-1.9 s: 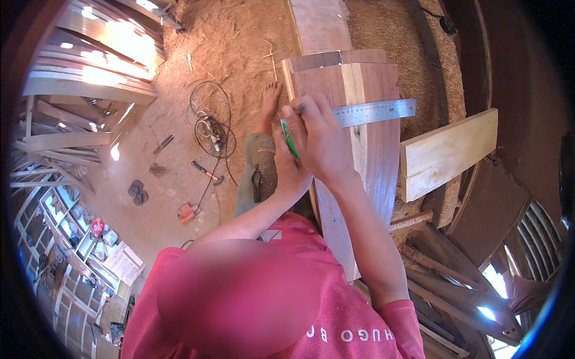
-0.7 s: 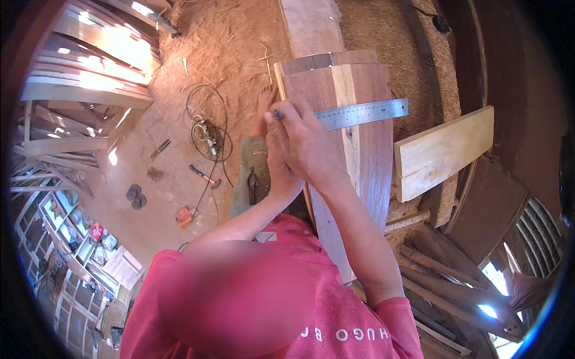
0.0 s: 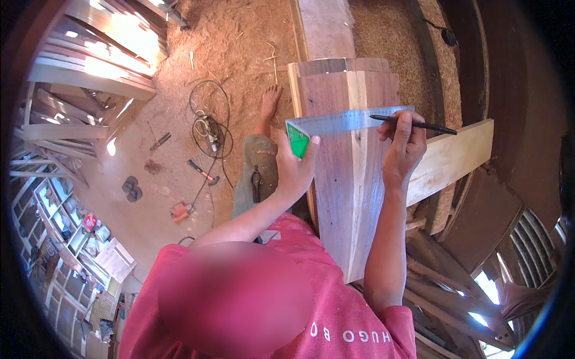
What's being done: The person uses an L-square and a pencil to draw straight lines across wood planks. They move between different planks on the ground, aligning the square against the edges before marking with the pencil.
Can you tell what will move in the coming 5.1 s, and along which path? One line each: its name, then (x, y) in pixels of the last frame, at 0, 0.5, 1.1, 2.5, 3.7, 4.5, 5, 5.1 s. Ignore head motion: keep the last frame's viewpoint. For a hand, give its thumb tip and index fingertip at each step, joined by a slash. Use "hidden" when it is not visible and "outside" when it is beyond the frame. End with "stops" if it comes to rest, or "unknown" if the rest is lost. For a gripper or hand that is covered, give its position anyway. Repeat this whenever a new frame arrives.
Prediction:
steel L-square with green handle: (331, 124) (329, 109) (329, 107) (327, 108) (319, 109) (329, 108) (326, 108) (354, 104)
black pencil: (413, 124) (417, 128) (414, 128) (390, 103) (348, 86) (425, 96) (352, 100) (307, 106)
left hand: (316, 138)/(299, 133) (313, 126)/(298, 119) (315, 123)/(298, 117) (315, 125)/(297, 121) (315, 125)/(295, 118) (312, 127)/(296, 119) (313, 126)/(296, 115) (312, 127)/(294, 113)
right hand: (407, 114)/(395, 115) (411, 117)/(399, 119) (409, 118)/(397, 120) (379, 94)/(368, 100) (330, 82)/(325, 87) (415, 85)/(409, 89) (345, 102)/(344, 95) (309, 104)/(310, 95)

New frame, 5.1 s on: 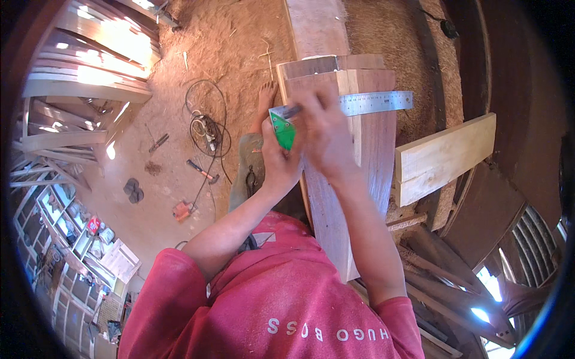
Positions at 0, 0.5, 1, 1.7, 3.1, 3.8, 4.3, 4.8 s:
steel L-square with green handle: (347, 105) (321, 109) (319, 110) (186, 65) outside (431, 44) (425, 28) (228, 2)
black pencil: (295, 110) (409, 89) (343, 98) (391, 276) (327, 314) (382, 271) (382, 271) (318, 311)
reddish plank with pale stripe: (361, 160) (361, 160) (361, 160) (361, 160) (328, 260) (387, 200) (388, 199) (342, 244)
left hand: (303, 131)/(283, 117) (305, 128)/(287, 118) (303, 130)/(284, 118) (190, 47)/(192, 47) (285, 10)/(273, 6) (432, 66)/(423, 51) (429, 51)/(415, 32) (271, 5)/(268, 5)
right hand: (297, 108)/(298, 99) (394, 81)/(390, 84) (338, 104)/(336, 92) (389, 275)/(390, 272) (329, 310)/(315, 306) (383, 263)/(374, 264) (386, 266)/(373, 266) (329, 302)/(319, 300)

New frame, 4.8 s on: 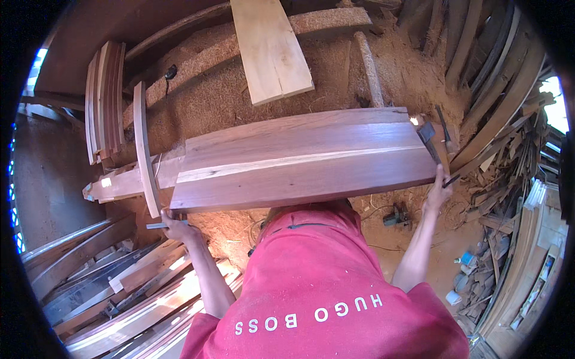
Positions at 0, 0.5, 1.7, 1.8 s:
steel L-square with green handle: (158, 225) (178, 218) (206, 230) (206, 229)
black pencil: (450, 182) (426, 181) (360, 157) (367, 156)
reddish plank with pale stripe: (304, 169) (309, 166) (302, 149) (302, 149)
left hand: (159, 210)/(162, 208) (182, 210)/(183, 209) (212, 223)/(207, 224) (212, 222)/(206, 224)
right hand: (440, 166)/(436, 178) (417, 176)/(415, 179) (348, 158)/(348, 156) (354, 156)/(354, 153)

